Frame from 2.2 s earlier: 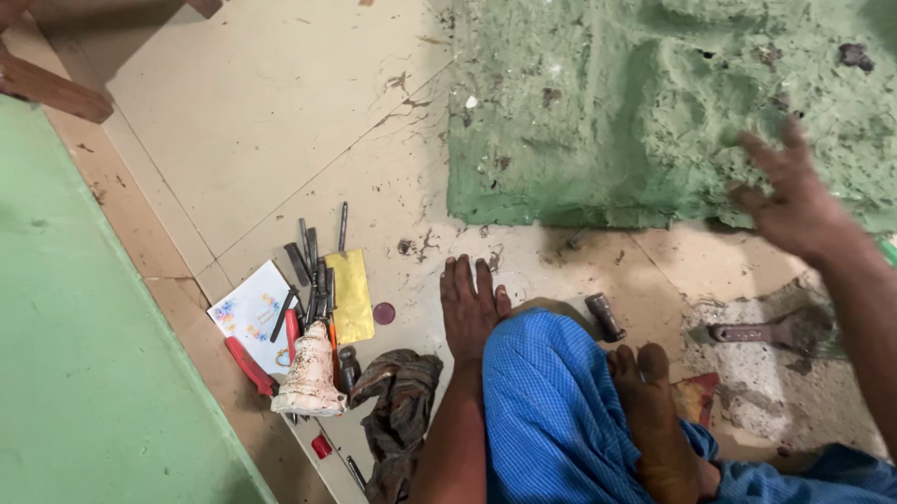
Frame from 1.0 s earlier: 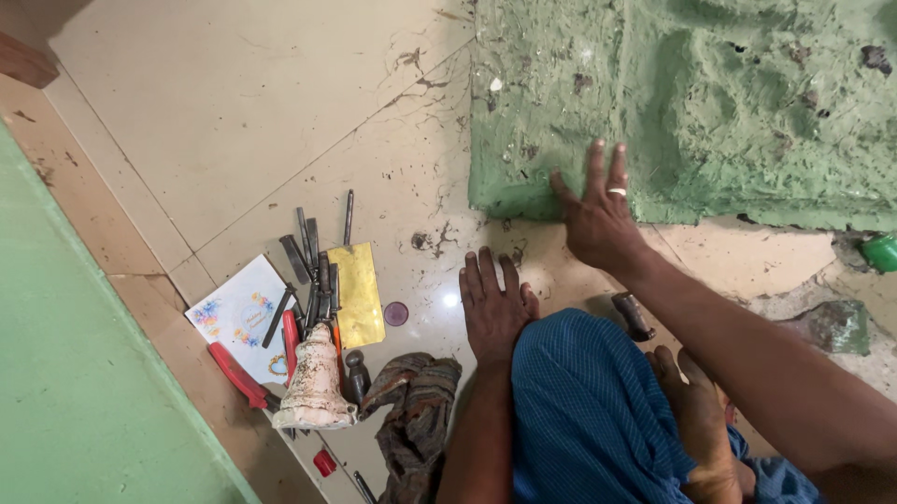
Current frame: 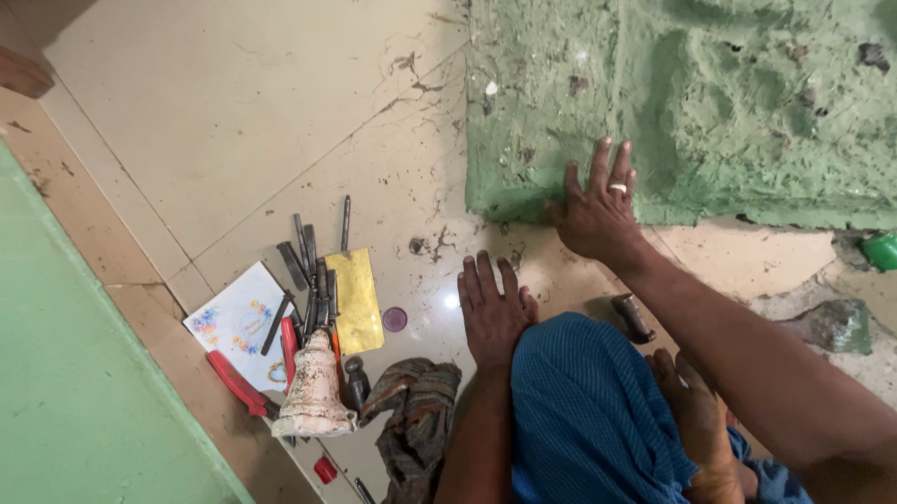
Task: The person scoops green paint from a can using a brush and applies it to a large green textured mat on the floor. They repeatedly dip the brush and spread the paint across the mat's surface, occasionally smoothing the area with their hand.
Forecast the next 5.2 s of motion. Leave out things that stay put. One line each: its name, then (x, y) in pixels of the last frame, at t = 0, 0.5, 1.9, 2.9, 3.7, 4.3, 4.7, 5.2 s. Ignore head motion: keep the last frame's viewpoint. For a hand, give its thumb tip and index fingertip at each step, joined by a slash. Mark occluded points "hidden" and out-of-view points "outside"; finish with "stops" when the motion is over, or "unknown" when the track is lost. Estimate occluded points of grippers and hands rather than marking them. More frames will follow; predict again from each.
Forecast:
right hand: (545, 199)/(570, 155) (537, 199)/(522, 153) (569, 152)/(509, 127) (600, 136)/(536, 118) (576, 134)/(506, 129) (602, 180)/(554, 163) (579, 222)/(550, 171) (551, 203)/(540, 174)

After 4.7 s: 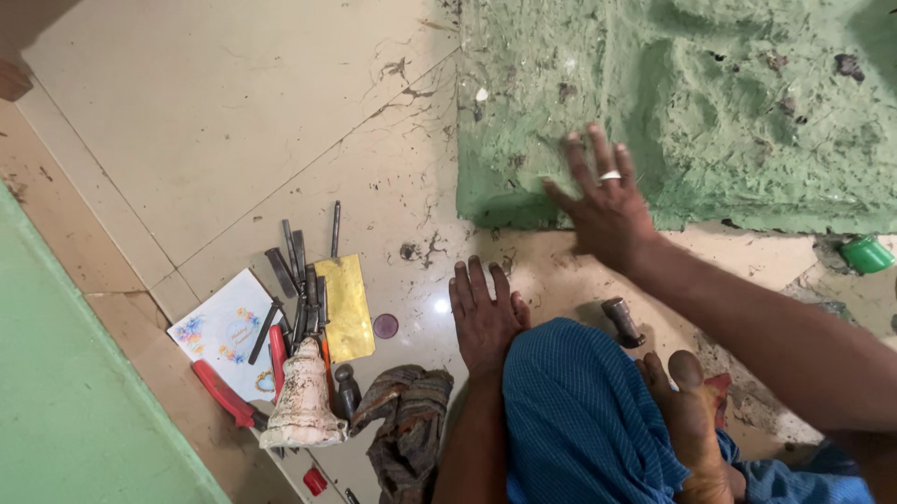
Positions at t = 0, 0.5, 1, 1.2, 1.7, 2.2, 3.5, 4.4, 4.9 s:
left hand: (514, 292)/(492, 264) (513, 292)/(490, 264) (514, 294)/(491, 265) (514, 294)/(491, 266) (514, 293)/(492, 264) (514, 293)/(490, 264) (515, 296)/(492, 273) (544, 310)/(518, 285) (562, 312)/(538, 282)
right hand: (573, 230)/(544, 180) (545, 211)/(533, 182) (559, 206)/(506, 189) (564, 199)/(524, 176) (628, 214)/(577, 175) (606, 230)/(569, 184) (671, 234)/(612, 212) outside unknown

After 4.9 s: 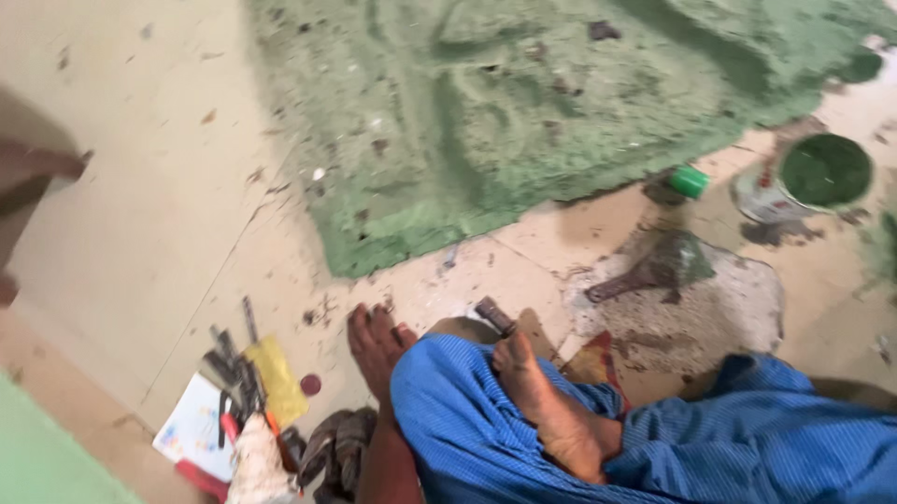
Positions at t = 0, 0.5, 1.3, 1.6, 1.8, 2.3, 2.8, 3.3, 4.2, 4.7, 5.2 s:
lump of green putty: (748, 215) (538, 149) (371, 202) hidden hidden hidden hidden hidden hidden hidden hidden
left hand: (402, 326)/(377, 308) (385, 329)/(362, 311) (376, 323)/(350, 303) (380, 324)/(354, 304) (380, 323)/(353, 305) (380, 324)/(355, 305) (380, 322)/(354, 302) stops

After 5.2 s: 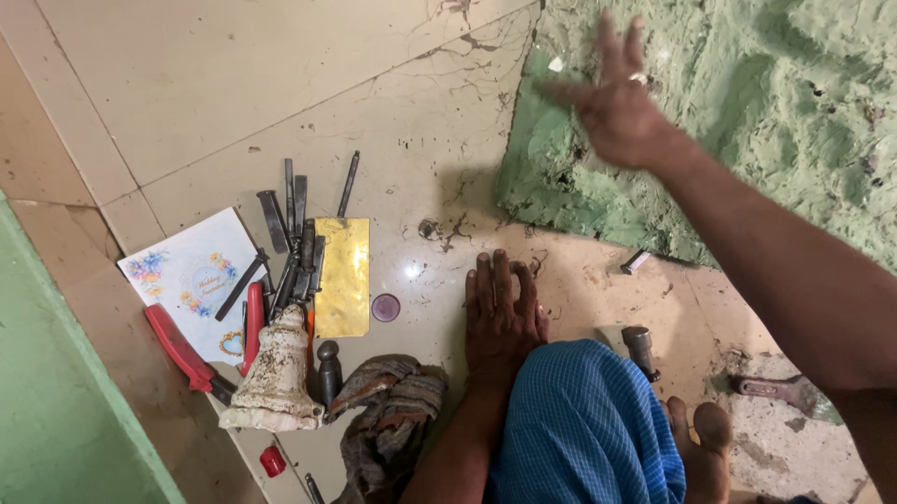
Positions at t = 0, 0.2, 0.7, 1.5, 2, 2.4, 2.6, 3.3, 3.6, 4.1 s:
right hand: (594, 111)/(544, 81) (586, 110)/(554, 82) (535, 107)/(549, 56) (545, 201)/(532, 156) (540, 183)/(528, 141) (571, 156)/(569, 108) (559, 189)/(545, 144) (547, 123)/(531, 72) (558, 97)/(541, 49) (549, 138)/(523, 92)

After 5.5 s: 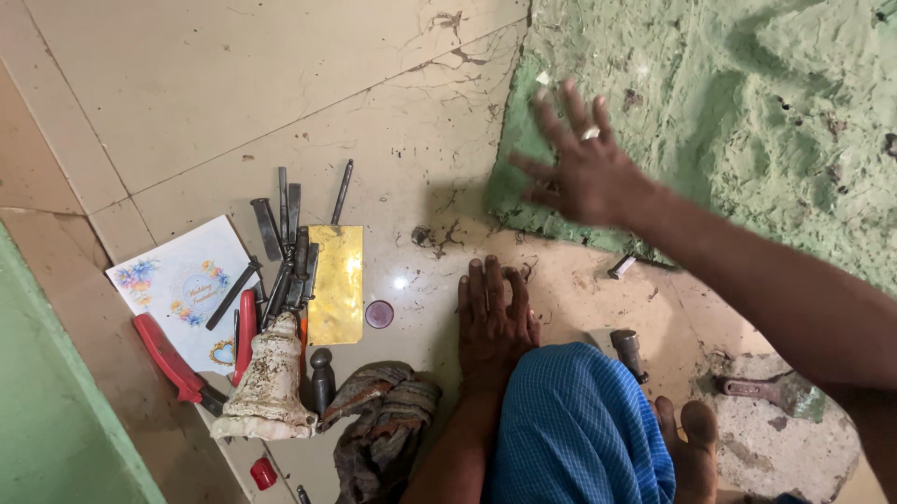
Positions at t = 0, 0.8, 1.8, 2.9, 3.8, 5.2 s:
right hand: (518, 195)/(510, 152) (613, 156)/(548, 135) (603, 138)/(517, 131) (537, 160)/(540, 114) (552, 168)/(552, 122) (529, 192)/(527, 146)

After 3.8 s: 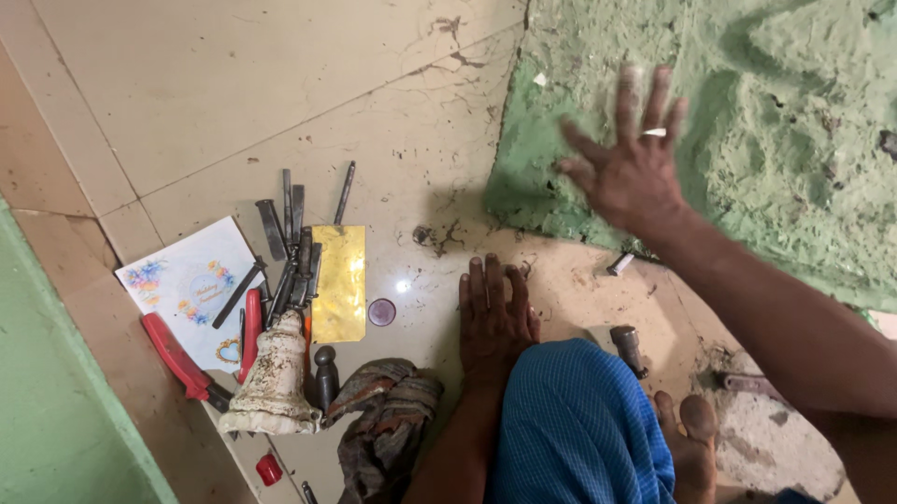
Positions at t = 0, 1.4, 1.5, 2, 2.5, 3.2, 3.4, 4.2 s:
right hand: (554, 172)/(554, 127) (532, 196)/(529, 150) (545, 210)/(541, 157) (565, 185)/(567, 129) (623, 139)/(611, 90) (672, 190)/(619, 135) (681, 159)/(640, 144) (651, 155)/(633, 117)

